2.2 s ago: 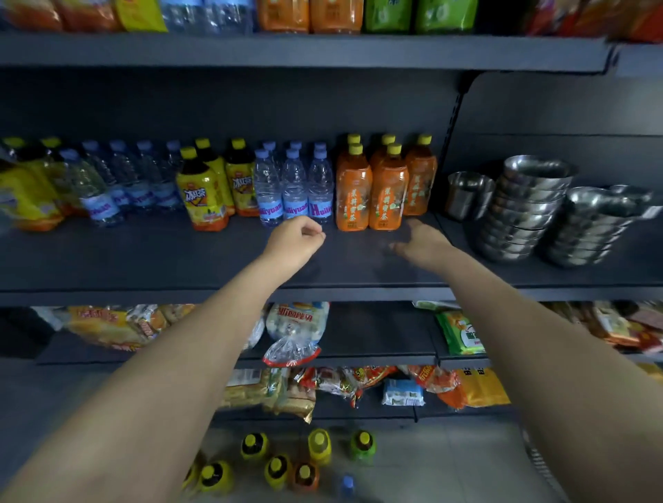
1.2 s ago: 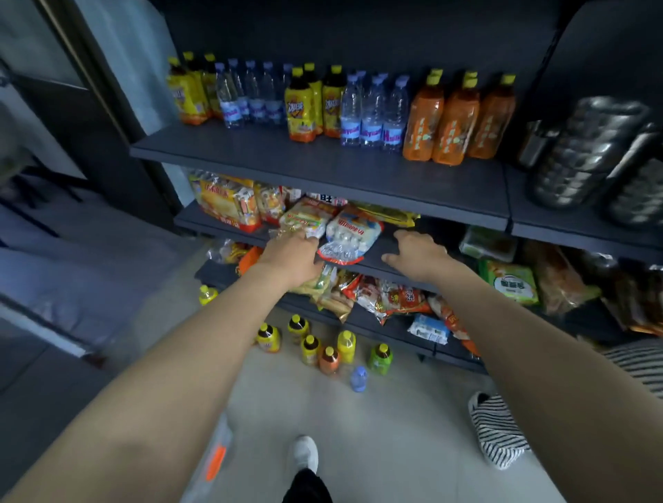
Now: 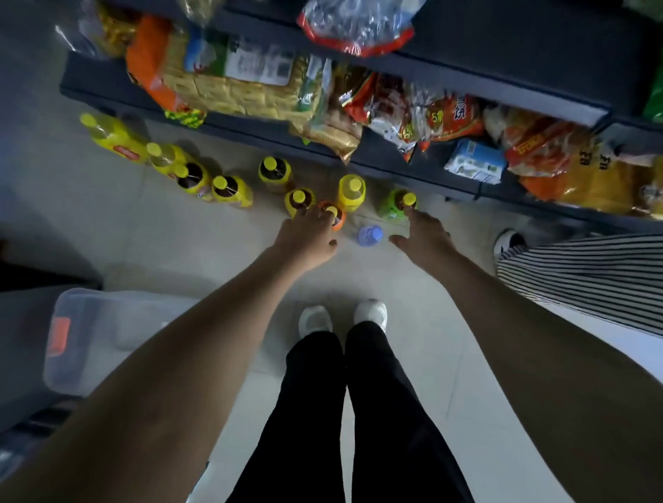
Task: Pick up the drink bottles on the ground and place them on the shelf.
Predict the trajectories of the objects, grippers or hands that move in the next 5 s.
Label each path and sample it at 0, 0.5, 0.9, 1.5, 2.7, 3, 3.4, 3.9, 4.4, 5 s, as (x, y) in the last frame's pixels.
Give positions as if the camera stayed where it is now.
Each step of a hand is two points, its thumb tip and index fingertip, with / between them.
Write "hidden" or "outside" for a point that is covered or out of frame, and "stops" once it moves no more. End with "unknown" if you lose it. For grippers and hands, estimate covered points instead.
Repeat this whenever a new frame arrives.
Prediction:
left hand: (334, 238)/(330, 214) (340, 251)/(334, 238) (342, 250)/(339, 241) (346, 245)/(343, 236) unknown
right hand: (390, 234)/(408, 211) (372, 243)/(381, 228) (368, 237)/(375, 223) (371, 229)/(380, 219) unknown

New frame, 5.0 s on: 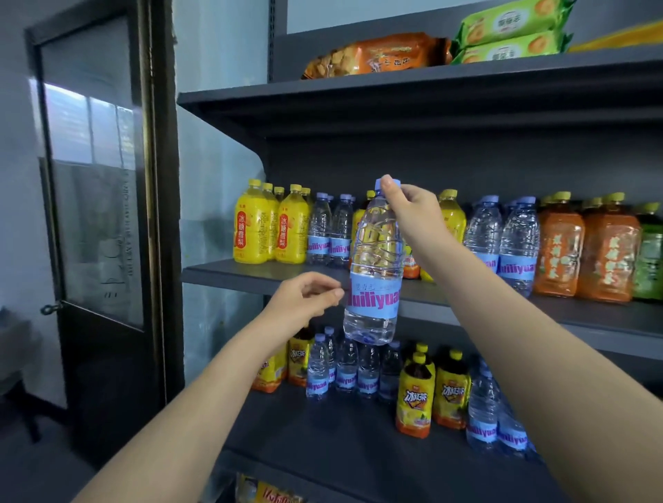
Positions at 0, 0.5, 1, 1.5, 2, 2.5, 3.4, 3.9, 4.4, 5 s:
clear water bottle with blue cap: (375, 264) (377, 264) (329, 315) (279, 352) (293, 379) (325, 386) (332, 380) (341, 370) stops
left hand: (342, 289)/(343, 285) (341, 287)/(341, 283) (306, 338)/(306, 330) (265, 375)/(265, 369) (288, 399)/(288, 395) (313, 410)/(314, 404) (317, 406)/(316, 398) (323, 403)/(321, 397) (323, 403)/(322, 398) (317, 397)/(317, 393)
right hand: (383, 171)/(384, 204) (379, 177)/(376, 202) (325, 241)/(329, 266) (276, 300)/(285, 310) (302, 339)/(304, 355) (330, 354)/(336, 353) (326, 391)/(338, 378) (335, 379)/(349, 371) (334, 391)/(346, 380) (348, 402)/(365, 393)

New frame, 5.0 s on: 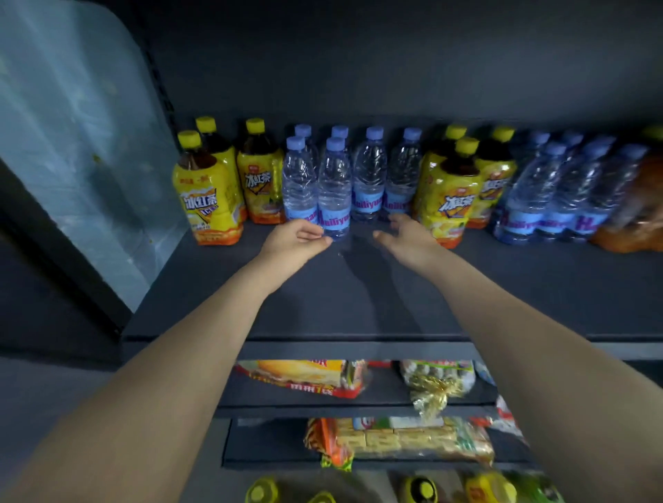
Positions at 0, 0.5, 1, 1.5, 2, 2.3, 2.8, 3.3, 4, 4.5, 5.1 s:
left hand: (331, 237)/(326, 231) (439, 240)/(425, 234) (650, 344)/(591, 320) outside outside outside outside outside outside outside outside
right hand: (374, 231)/(389, 213) (495, 247)/(496, 220) outside outside outside outside outside outside outside outside outside/(523, 496)

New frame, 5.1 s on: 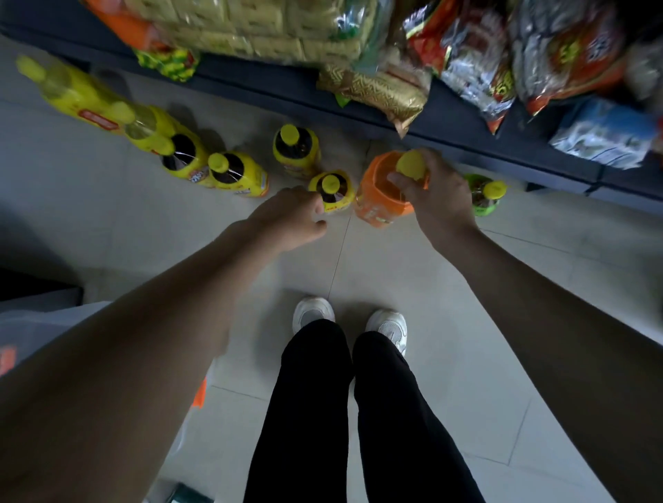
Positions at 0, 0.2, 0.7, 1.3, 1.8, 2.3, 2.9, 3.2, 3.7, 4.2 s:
orange tea bottle with yellow cap: (387, 188) (413, 156) hidden hidden hidden hidden hidden hidden hidden hidden
left hand: (325, 219)/(320, 206) (326, 197)/(316, 178) unknown
right hand: (391, 172)/(409, 152) (429, 109)/(454, 87) unknown

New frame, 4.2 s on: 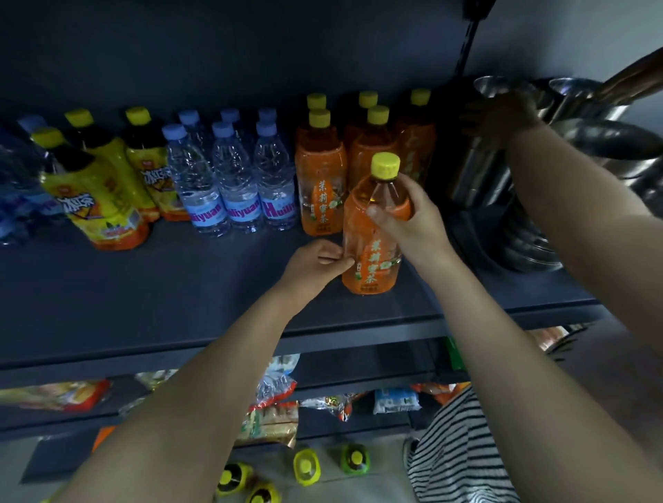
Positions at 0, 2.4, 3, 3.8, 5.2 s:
orange tea bottle with yellow cap: (375, 228) (416, 169) (420, 178) stops
left hand: (352, 259)/(345, 255) (412, 196)/(407, 203) (382, 228)/(376, 228) outside outside
right hand: (360, 206)/(384, 173) (413, 164)/(451, 136) (412, 227)/(411, 216) outside/(366, 464) outside

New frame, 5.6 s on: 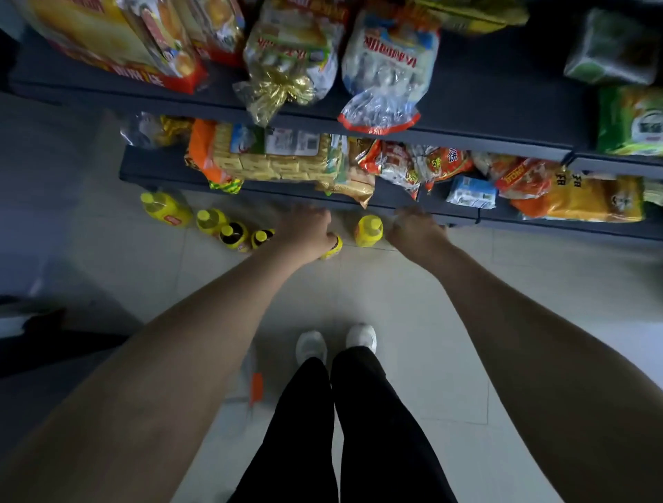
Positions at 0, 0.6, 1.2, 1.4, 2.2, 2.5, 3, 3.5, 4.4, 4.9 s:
yellow pear drink bottle with red label: (369, 230) (369, 230) (368, 228) (368, 228) (374, 235) (388, 217) (438, 161) hidden hidden hidden
left hand: (331, 232)/(320, 226) (345, 234)/(341, 228) (346, 227)/(342, 221) (344, 226)/(341, 220) (344, 226)/(340, 218) (346, 213)/(340, 204) (340, 173)/(330, 146) unknown
right hand: (389, 229)/(398, 218) (380, 236)/(386, 221) (368, 228)/(376, 217) (367, 226)/(377, 217) (379, 226)/(387, 218) (400, 203)/(411, 191) (516, 74)/(547, 33) unknown

